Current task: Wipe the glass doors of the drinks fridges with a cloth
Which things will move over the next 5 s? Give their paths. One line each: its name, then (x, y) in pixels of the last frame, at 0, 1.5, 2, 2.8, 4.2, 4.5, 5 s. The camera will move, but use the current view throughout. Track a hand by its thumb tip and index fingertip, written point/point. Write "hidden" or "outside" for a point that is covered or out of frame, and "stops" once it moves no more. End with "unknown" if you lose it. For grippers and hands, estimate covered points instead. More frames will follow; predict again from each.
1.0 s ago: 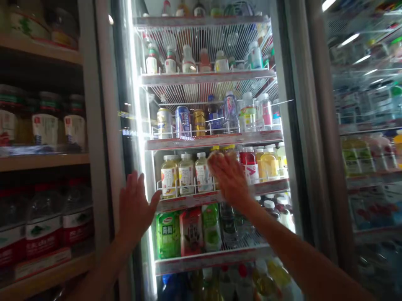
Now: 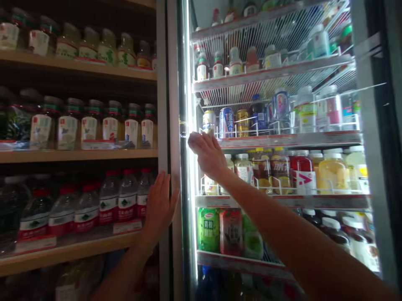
small beige cloth: (195, 140) (292, 160) (376, 164) (383, 252) (263, 244) (244, 225) (220, 245)
left hand: (176, 190)/(170, 176) (249, 199)/(243, 178) (255, 200)/(251, 179) (278, 245)/(276, 221) (232, 250)/(230, 229) (218, 252)/(215, 230) (200, 257)/(198, 235)
right hand: (198, 160)/(186, 148) (288, 184)/(288, 163) (358, 179)/(370, 158) (372, 266)/(378, 248) (275, 258)/(258, 241) (256, 246)/(244, 228) (234, 257)/(217, 241)

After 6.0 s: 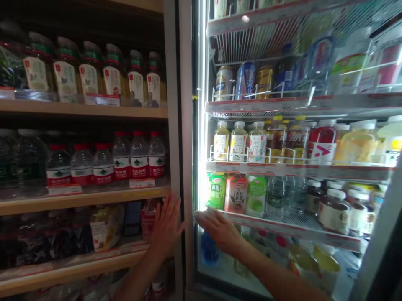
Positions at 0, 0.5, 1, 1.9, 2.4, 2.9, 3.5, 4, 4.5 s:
small beige cloth: (200, 217) (245, 201) (284, 186) (370, 190) outside outside (332, 179) (346, 177) (352, 173)
left hand: (183, 216)/(180, 198) (219, 210)/(216, 192) (249, 208)/(248, 189) (273, 207)/(278, 188) (279, 202)/(283, 181) (279, 197)/(281, 176) (275, 192)/(277, 171) stops
right hand: (209, 224)/(196, 214) (256, 217)/(243, 204) (287, 209)/(280, 192) (355, 215)/(369, 200) (401, 211)/outside outside (344, 195)/(353, 176) (355, 195)/(365, 176) (355, 192)/(366, 173)

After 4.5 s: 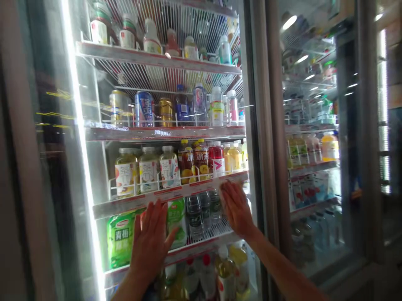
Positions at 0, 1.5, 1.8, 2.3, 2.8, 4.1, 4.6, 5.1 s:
small beige cloth: (225, 187) (229, 184) (244, 178) (216, 182) (195, 201) (178, 198) (92, 210) (84, 209)
left hand: (176, 227)/(167, 206) (176, 227)/(168, 206) (176, 228)/(168, 206) (176, 230)/(168, 207) (178, 233)/(169, 210) (190, 220)/(186, 199) (128, 221)/(119, 204) (118, 217)/(109, 201)
right hand: (231, 201)/(228, 187) (228, 199)/(226, 186) (232, 195)/(233, 182) (215, 200)/(210, 186) (206, 212)/(197, 200) (207, 213)/(208, 196) (219, 195)/(222, 180) (219, 195)/(220, 180)

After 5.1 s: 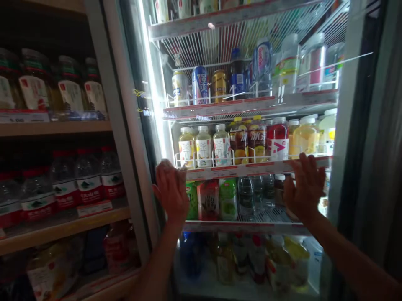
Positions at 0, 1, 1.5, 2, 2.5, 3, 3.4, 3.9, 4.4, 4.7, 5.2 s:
small beige cloth: (167, 170) (160, 163) (197, 165) (200, 157) (224, 165) (226, 157) (192, 127) (208, 120) (232, 123) (258, 98) (348, 94)
left hand: (188, 181)/(182, 166) (178, 174)/(169, 160) (200, 178)/(199, 164) (203, 171)/(201, 155) (220, 176)/(224, 161) (220, 169)/(226, 153) (198, 141)/(194, 122) (211, 136)/(211, 117) (228, 140)/(235, 120) (264, 126)/(275, 102) (339, 117)/(360, 94)
right hand: (286, 177)/(292, 159) (286, 178)/(292, 160) (286, 178)/(291, 160) (287, 178)/(288, 160) (287, 178)/(289, 161) (267, 150)/(269, 129) (265, 150)/(267, 130) (266, 150)/(271, 128) (319, 155)/(334, 131) (359, 154)/(390, 125) outside

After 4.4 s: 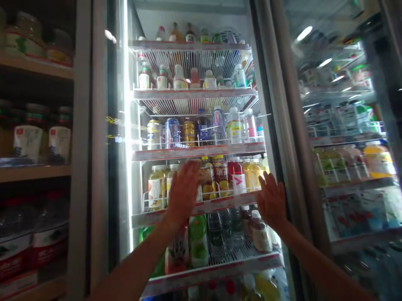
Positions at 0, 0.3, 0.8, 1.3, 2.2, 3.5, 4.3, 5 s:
small beige cloth: (194, 170) (212, 152) (266, 151) (273, 177) (245, 181) (220, 179) (167, 174) (183, 193)
left hand: (192, 184)/(196, 168) (219, 172)/(223, 156) (265, 165)/(272, 151) (273, 197)/(282, 183) (242, 200)/(252, 188) (215, 192)/(224, 179) (176, 189)/(175, 172) (178, 204)/(181, 188)
right hand: (259, 192)/(262, 176) (279, 192)/(284, 174) (301, 197)/(307, 178) (307, 205)/(313, 186) (277, 206)/(280, 188) (248, 193)/(246, 175) (244, 193)/(244, 178) (224, 195)/(221, 180)

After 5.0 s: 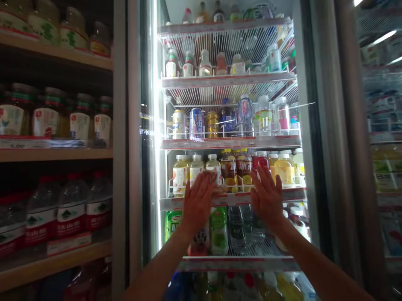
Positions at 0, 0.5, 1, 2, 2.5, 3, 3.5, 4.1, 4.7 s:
small beige cloth: (210, 181) (207, 185) (208, 189) (189, 197) (198, 209) (199, 216) (219, 216) (250, 195) (306, 201)
left hand: (205, 192)/(209, 177) (201, 197)/(203, 181) (203, 202)/(204, 186) (191, 211)/(189, 196) (193, 220)/(194, 205) (193, 228)/(194, 212) (207, 222)/(214, 208) (247, 213)/(258, 200) (303, 216)/(314, 202)
right hand: (252, 188)/(252, 172) (252, 188)/(252, 173) (253, 188)/(252, 172) (252, 189)/(251, 172) (252, 189)/(251, 173) (252, 189)/(252, 173) (253, 190)/(253, 174) (295, 212)/(300, 195) (344, 234)/(349, 213)

